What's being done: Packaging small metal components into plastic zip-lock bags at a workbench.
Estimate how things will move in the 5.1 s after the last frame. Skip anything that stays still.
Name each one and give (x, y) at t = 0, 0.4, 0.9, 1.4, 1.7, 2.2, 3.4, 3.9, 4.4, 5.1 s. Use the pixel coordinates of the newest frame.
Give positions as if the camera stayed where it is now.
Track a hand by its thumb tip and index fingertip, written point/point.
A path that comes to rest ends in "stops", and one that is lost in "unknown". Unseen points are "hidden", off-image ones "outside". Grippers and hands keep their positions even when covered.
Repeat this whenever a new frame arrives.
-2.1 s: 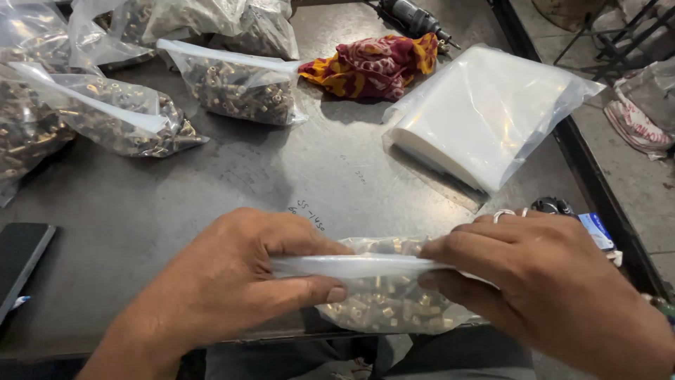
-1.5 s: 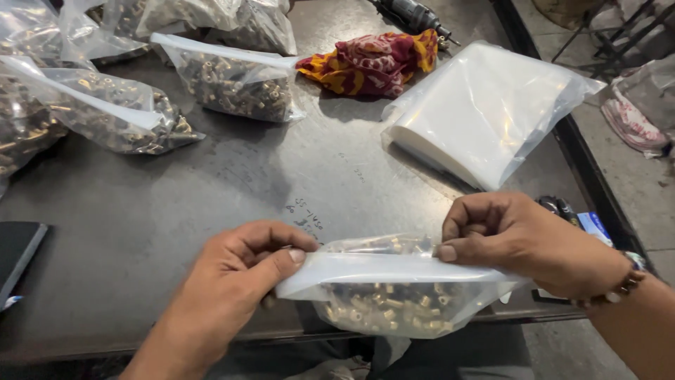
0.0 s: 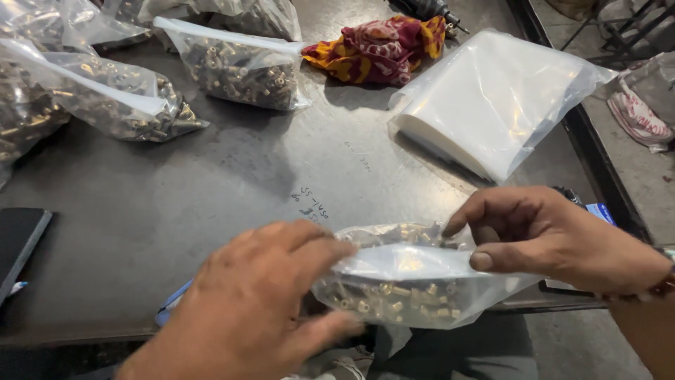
clear plastic bag of brass parts: (401, 280) (400, 275) (397, 273) (399, 277) (399, 278) (412, 279) (398, 275) (410, 273) (383, 275) (377, 275)
small blue stapler: (174, 304) (174, 304) (174, 304) (174, 304) (174, 304) (174, 304) (174, 304) (174, 304) (174, 304) (207, 280)
left hand: (352, 321)/(344, 252) (341, 270)/(340, 196) (329, 273)/(346, 246) (316, 235)/(332, 225) (327, 247)/(327, 243) (348, 289)/(343, 274) (353, 279)/(341, 278) (358, 283)/(344, 276) (362, 278)/(344, 275) (229, 297)/(215, 244)
right hand: (477, 255)/(468, 247) (503, 286)/(517, 268) (486, 281)/(469, 249) (461, 235)/(461, 238) (456, 245)/(468, 240) (456, 241)/(450, 243) (446, 302)/(435, 258) (483, 289)/(464, 257) (402, 292)/(395, 255) (409, 285)/(399, 258)

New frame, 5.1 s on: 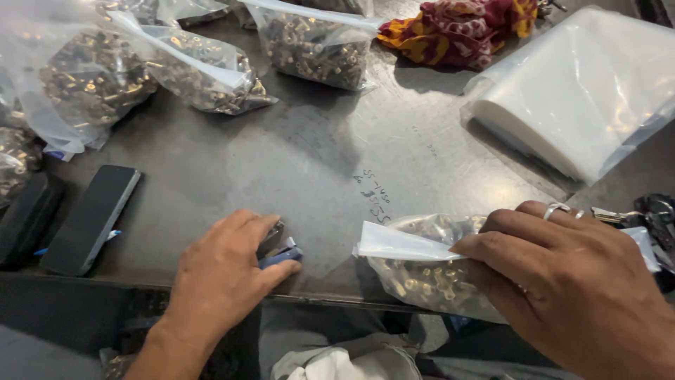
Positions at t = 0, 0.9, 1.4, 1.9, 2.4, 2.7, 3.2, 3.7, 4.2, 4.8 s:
clear plastic bag of brass parts: (443, 266) (448, 270) (498, 256) (548, 228) (576, 259) (579, 260) (631, 254) (612, 269) (500, 254) (502, 269)
small blue stapler: (276, 249) (411, 284) (417, 287) (471, 295) (459, 302) (451, 309) (545, 304) (551, 307) (624, 308) (286, 233)
left hand: (291, 268)/(281, 216) (386, 295)/(398, 237) (390, 317)/(401, 248) (429, 305)/(446, 258) (429, 326)/(439, 261) (439, 328)/(431, 261) (510, 326)/(513, 256) (519, 328)/(534, 264) (588, 341)/(577, 282) (313, 247)/(283, 187)
right hand: (478, 281)/(470, 252) (463, 280)/(464, 258) (495, 282)/(490, 224) (513, 294)/(509, 193) (570, 305)/(566, 262) (565, 294)/(573, 267) (585, 291)/(606, 268) (605, 302)/(613, 272) (608, 301)/(619, 271) (526, 341)/(557, 214)

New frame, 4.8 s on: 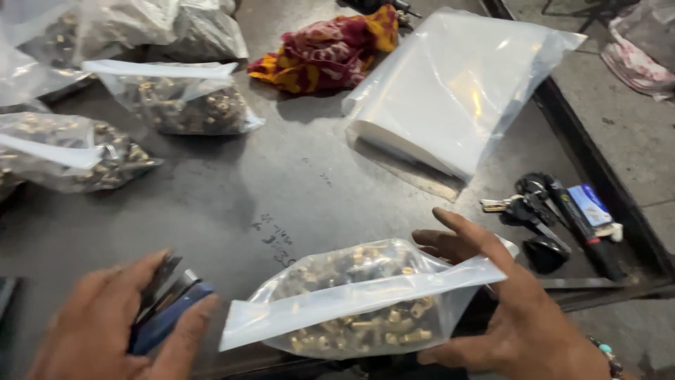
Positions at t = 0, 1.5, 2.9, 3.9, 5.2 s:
clear plastic bag of brass parts: (359, 303) (145, 123) (46, 155) stops
clear plastic bag of brass parts: hidden outside (189, 335) (307, 362) (320, 309)
small blue stapler: (169, 308) (147, 352) stops
left hand: (207, 312)/(164, 258) outside outside/(343, 338) outside (158, 306)/(110, 300)
right hand: (426, 354)/(435, 216) (241, 162)/(273, 119) (386, 257)/(386, 210) (505, 344)/(502, 313) (608, 121)/(580, 104)

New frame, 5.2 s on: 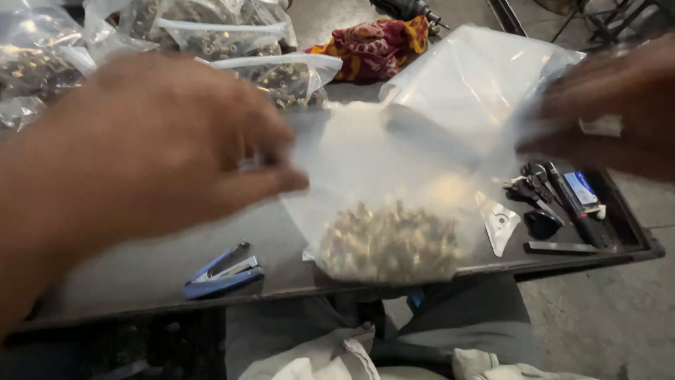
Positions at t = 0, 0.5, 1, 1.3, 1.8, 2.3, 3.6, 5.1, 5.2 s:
clear plastic bag of brass parts: (390, 227) (383, 213) (379, 244) (369, 224) (388, 250) (390, 234) (391, 238) (392, 257) (392, 259)
left hand: (287, 204)/(252, 199) (284, 234)/(220, 239) (288, 239)/(275, 153) (267, 213)/(282, 204) (272, 220)/(298, 219) (285, 182)/(278, 185) (315, 248)/(319, 206) (342, 254)/(363, 225) (333, 256)/(356, 231)
right hand: (592, 127)/(574, 116) (525, 162)/(514, 141) (509, 200)/(512, 148) (559, 189)/(536, 191) (504, 215)/(493, 208) (502, 185)/(477, 195) (494, 224)/(476, 203) (451, 263)/(424, 239) (465, 261)/(440, 248)

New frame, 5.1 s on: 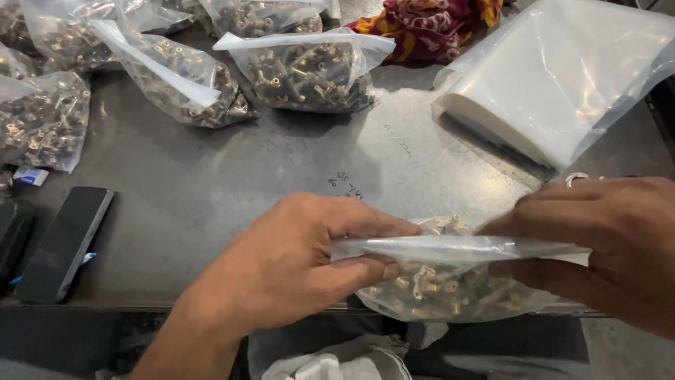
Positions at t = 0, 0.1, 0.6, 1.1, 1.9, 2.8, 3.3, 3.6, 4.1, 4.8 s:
clear plastic bag of brass parts: (448, 272) (449, 274) (461, 274) (476, 278) (443, 274) (424, 278) (425, 276) (425, 271) (431, 278) (513, 277)
small blue stapler: (222, 290) (222, 290) (222, 290) (222, 290) (222, 290) (263, 277) (247, 272) (350, 301) hidden hidden
left hand: (395, 275)/(420, 238) (383, 275)/(411, 244) (370, 231)/(387, 206) (420, 281)/(410, 232) (418, 306)/(404, 300) (290, 282)/(266, 227) (268, 265)/(249, 240) (360, 326)/(354, 223) (356, 296)/(355, 287) (470, 291)/(472, 277)
right hand: (518, 281)/(483, 246) (537, 280)/(503, 260) (517, 217)/(524, 216) (509, 230)/(508, 216) (476, 316)/(459, 279) (473, 286)/(452, 264) (466, 268)/(453, 252) (457, 260)/(450, 247) (461, 280)/(444, 253) (524, 272)/(514, 244)

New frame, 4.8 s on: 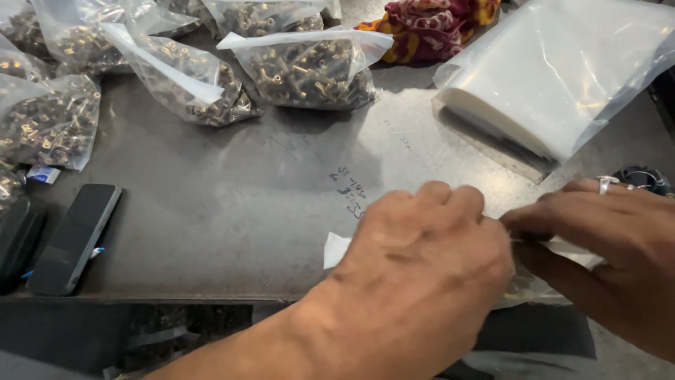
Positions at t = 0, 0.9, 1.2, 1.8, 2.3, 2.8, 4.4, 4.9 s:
clear plastic bag of brass parts: (512, 269) (375, 247) (398, 249) (448, 271) (440, 269) (399, 155) (376, 114) (434, 119)
clear plastic bag of brass parts: (51, 121) (51, 121) (51, 121) (51, 121) (51, 121) (51, 121) hidden (318, 102)
small blue stapler: hidden hidden hidden (288, 246) (249, 271) stops
left hand: (464, 275)/(465, 263) (509, 267)/(505, 256) (543, 272)/(533, 255) (324, 243)/(298, 198) (370, 309)/(355, 238) (328, 203)/(303, 160) unknown
right hand: (523, 264)/(513, 236) (566, 273)/(565, 235) (597, 261)/(594, 241) (487, 310)/(549, 204) (491, 311)/(521, 228) (415, 207)/(435, 187) (376, 148)/(392, 114) (411, 182)/(438, 155)

